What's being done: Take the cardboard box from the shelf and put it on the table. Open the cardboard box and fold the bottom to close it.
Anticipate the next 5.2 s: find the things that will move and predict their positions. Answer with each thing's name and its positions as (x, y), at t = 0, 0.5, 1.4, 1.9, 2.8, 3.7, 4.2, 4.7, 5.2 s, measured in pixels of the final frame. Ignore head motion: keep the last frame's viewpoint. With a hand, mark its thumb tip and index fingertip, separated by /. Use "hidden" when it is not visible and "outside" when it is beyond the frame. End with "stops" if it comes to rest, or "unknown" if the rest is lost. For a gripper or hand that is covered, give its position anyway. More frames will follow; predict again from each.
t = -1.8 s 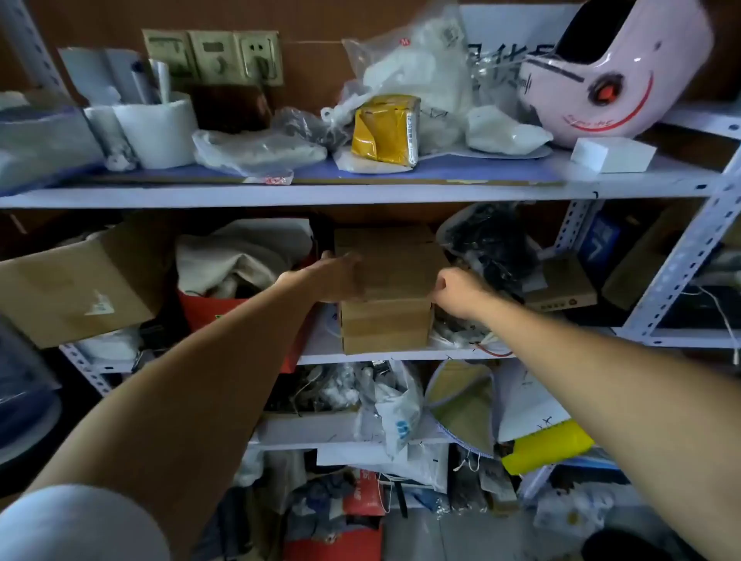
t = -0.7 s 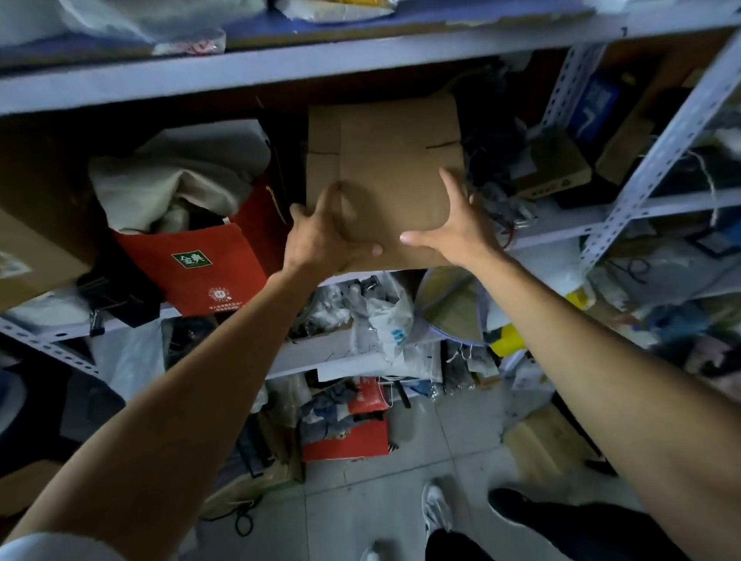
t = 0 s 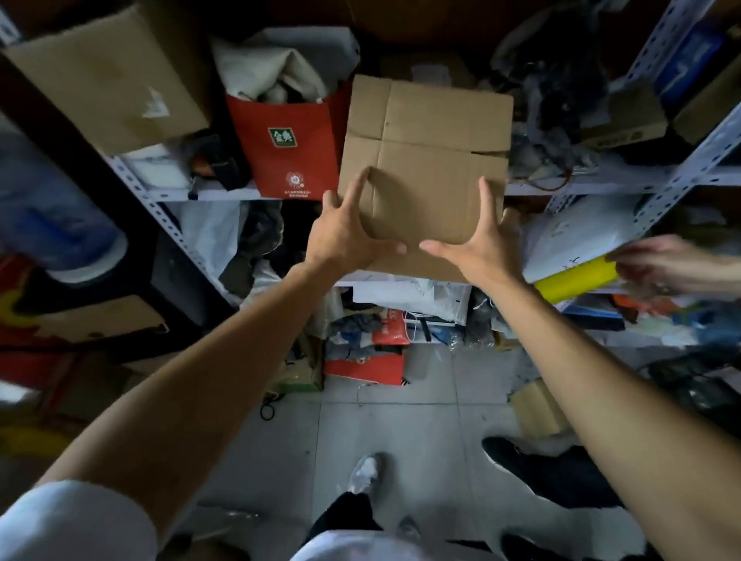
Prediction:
small brown cardboard box: (424, 177) (261, 332) hidden hidden hidden hidden hidden hidden hidden
left hand: (405, 250)/(364, 166) (287, 415)/(182, 351) unknown
right hand: (414, 240)/(482, 178) (286, 398)/(326, 280) unknown

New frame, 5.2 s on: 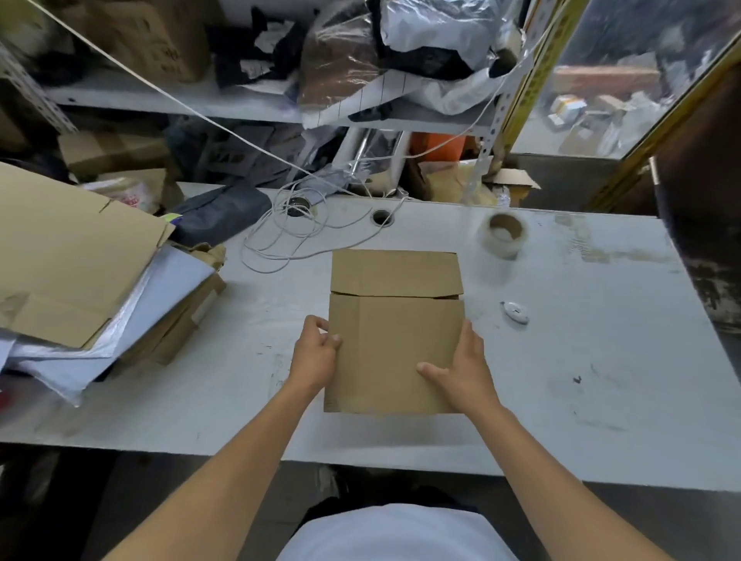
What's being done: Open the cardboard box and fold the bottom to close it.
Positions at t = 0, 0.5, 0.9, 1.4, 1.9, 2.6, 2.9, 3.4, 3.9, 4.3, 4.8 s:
small brown cardboard box: (395, 332) (421, 335) (431, 331) (429, 299) (463, 286) (477, 297) (443, 286) (439, 286) (448, 287) stops
left hand: (334, 335)/(331, 331) (388, 331)/(383, 305) (402, 328)/(386, 289) (412, 292)/(405, 263) (443, 305)/(433, 284) (430, 314)/(411, 300) (404, 307)/(391, 258) (403, 309)/(393, 271) (434, 307)/(413, 279) (423, 290)/(405, 269) (418, 282)/(383, 226)
right hand: (417, 362)/(461, 316) (363, 400)/(388, 306) (365, 394)/(385, 306) (398, 355)/(434, 289) (434, 331)/(465, 298) (474, 310)/(499, 289) (459, 300)/(482, 297) (455, 304)/(478, 300) (473, 308)/(505, 302) (491, 286)/(482, 271) (474, 284)/(502, 225)

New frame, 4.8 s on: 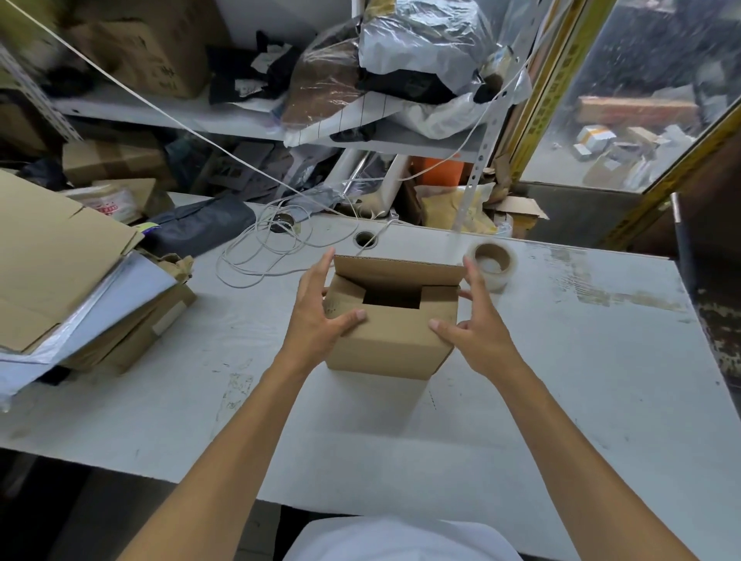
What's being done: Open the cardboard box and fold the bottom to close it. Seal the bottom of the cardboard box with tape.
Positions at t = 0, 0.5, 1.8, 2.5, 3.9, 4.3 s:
small brown cardboard box: (391, 318) (394, 320) (411, 289) (405, 346) stops
roll of clear packing tape: (491, 266) (491, 266) (470, 228) (423, 251) (417, 262) (420, 271)
left hand: (366, 311)/(332, 248) (378, 321)/(367, 286) (392, 297)/(389, 263) (396, 277)/(379, 246) (376, 256)/(371, 265) (368, 251)/(363, 260)
right hand: (429, 317)/(463, 255) (432, 319)/(430, 293) (457, 243)/(466, 239) (414, 283)/(418, 252) (417, 286)/(438, 240) (401, 289)/(448, 239)

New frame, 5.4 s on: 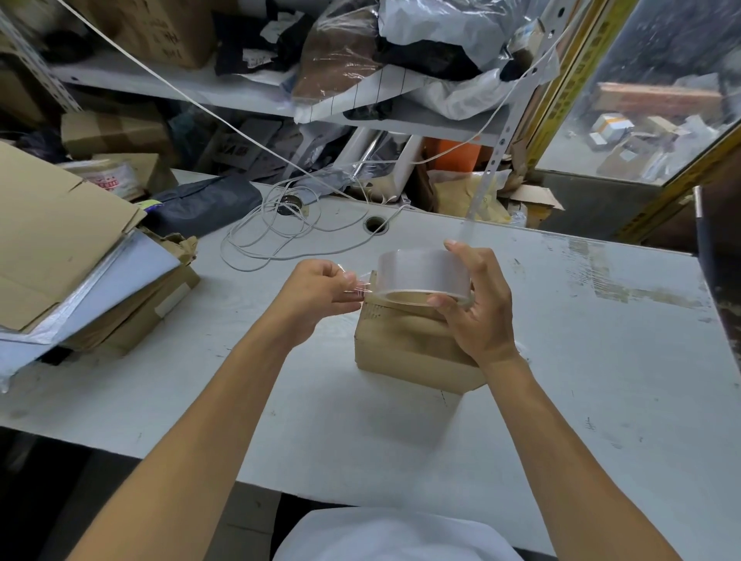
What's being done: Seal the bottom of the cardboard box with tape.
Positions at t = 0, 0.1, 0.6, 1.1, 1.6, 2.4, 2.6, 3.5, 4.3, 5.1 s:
small brown cardboard box: (421, 339) (421, 339) (421, 339) (421, 339) (421, 339) (421, 339) (421, 339) (421, 339) (421, 339) (394, 338)
roll of clear packing tape: (424, 276) (422, 276) (429, 273) (437, 290) (443, 298) (458, 304) (455, 302) (439, 303) (429, 301) (397, 295)
left hand: (351, 274)/(347, 285) (350, 273)/(345, 284) (353, 272)/(351, 287) (365, 274)/(359, 284) (368, 274)/(364, 284) (379, 291)/(366, 305) (379, 290)/(361, 305) (354, 298)/(346, 303) (358, 299)/(356, 301) (373, 359)/(361, 268)
right hand: (437, 281)/(452, 239) (431, 282)/(450, 241) (440, 270)/(460, 233) (460, 301)/(488, 258) (457, 304)/(497, 276) (482, 313)/(498, 269) (479, 311)/(502, 272) (446, 302)/(473, 284) (428, 300)/(460, 284) (403, 299)/(430, 278)

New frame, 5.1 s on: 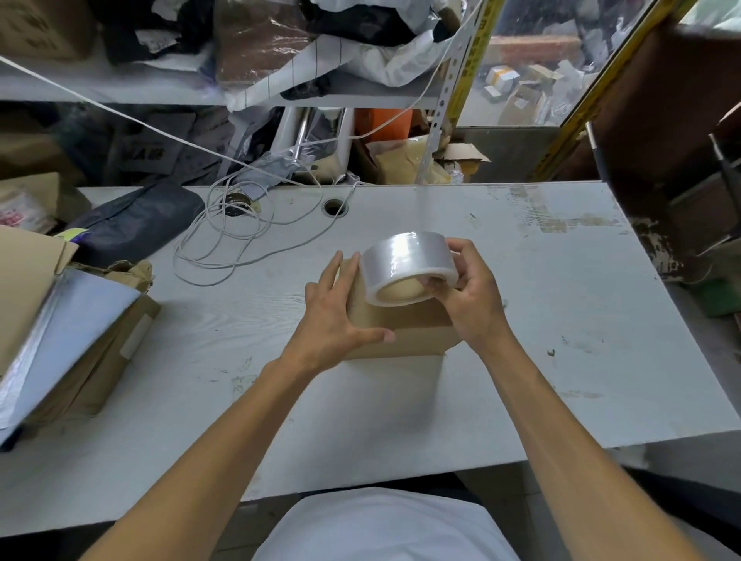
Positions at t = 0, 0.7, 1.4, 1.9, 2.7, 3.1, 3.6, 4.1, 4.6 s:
small brown cardboard box: (401, 311) (409, 303) (409, 300) (406, 298) (406, 300) (399, 301) (394, 301) (368, 295) (355, 294)
roll of clear packing tape: (408, 268) (464, 262) (515, 277) (496, 287) (483, 281) (479, 281) (491, 289) (471, 293) (451, 302)
left hand: (395, 335)/(357, 251) (395, 328)/(358, 244) (395, 327)/(359, 243) (397, 325)/(360, 244) (380, 275)/(357, 251) (467, 285)/(420, 232) (493, 309)/(448, 232) (462, 322)/(438, 235) (445, 311)/(420, 235)
right hand: (417, 270)/(433, 244) (473, 267)/(485, 226) (536, 279)/(523, 241) (526, 294)/(507, 261) (464, 281)/(468, 273) (462, 280)/(465, 272) (482, 304)/(485, 270) (500, 299)/(494, 275) (462, 308)/(465, 280)

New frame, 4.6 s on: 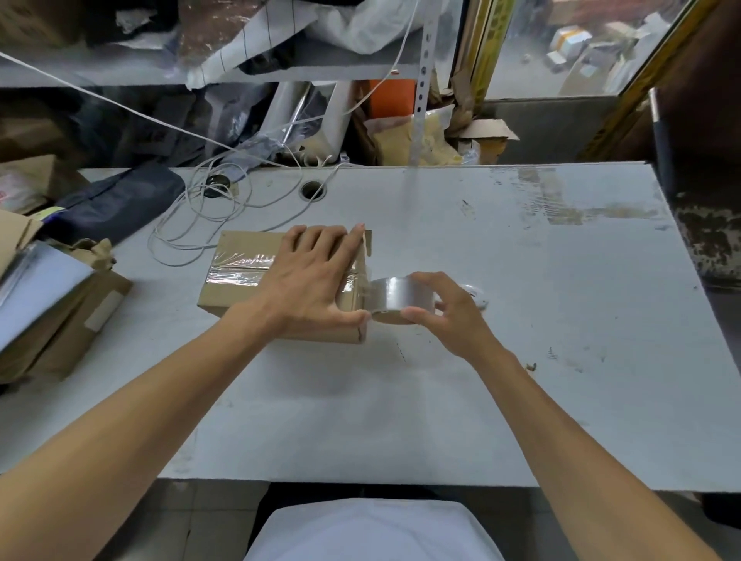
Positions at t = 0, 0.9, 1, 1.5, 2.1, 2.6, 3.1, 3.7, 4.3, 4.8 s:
small brown cardboard box: (288, 285) (290, 285) (289, 284) (290, 281) (290, 284) (283, 286) (284, 286) (272, 282) (277, 291) (288, 312)
roll of clear packing tape: (402, 300) (397, 345) (397, 345) (397, 345) (397, 345) (397, 345) (397, 345) (397, 345) (397, 345) hidden
small white oval cutter: (475, 297) (422, 285) (398, 289) (413, 326) (439, 308) (454, 298) stops
left hand: (369, 311)/(354, 223) (369, 316)/(355, 223) (367, 316)/(354, 223) (363, 315)/(355, 221) (366, 317)/(354, 223) (371, 313)/(351, 217) (372, 314)/(351, 217) (322, 319)/(298, 253) (295, 342)/(278, 261) (296, 378)/(283, 294)
right hand: (400, 308)/(408, 277) (418, 278)/(429, 276) (393, 279)/(407, 282) (402, 321)/(415, 322) (445, 286)/(460, 279) (371, 303)/(358, 272) (388, 302)/(375, 274) (315, 308)/(345, 267) (306, 332)/(324, 299) (297, 372)/(315, 305)

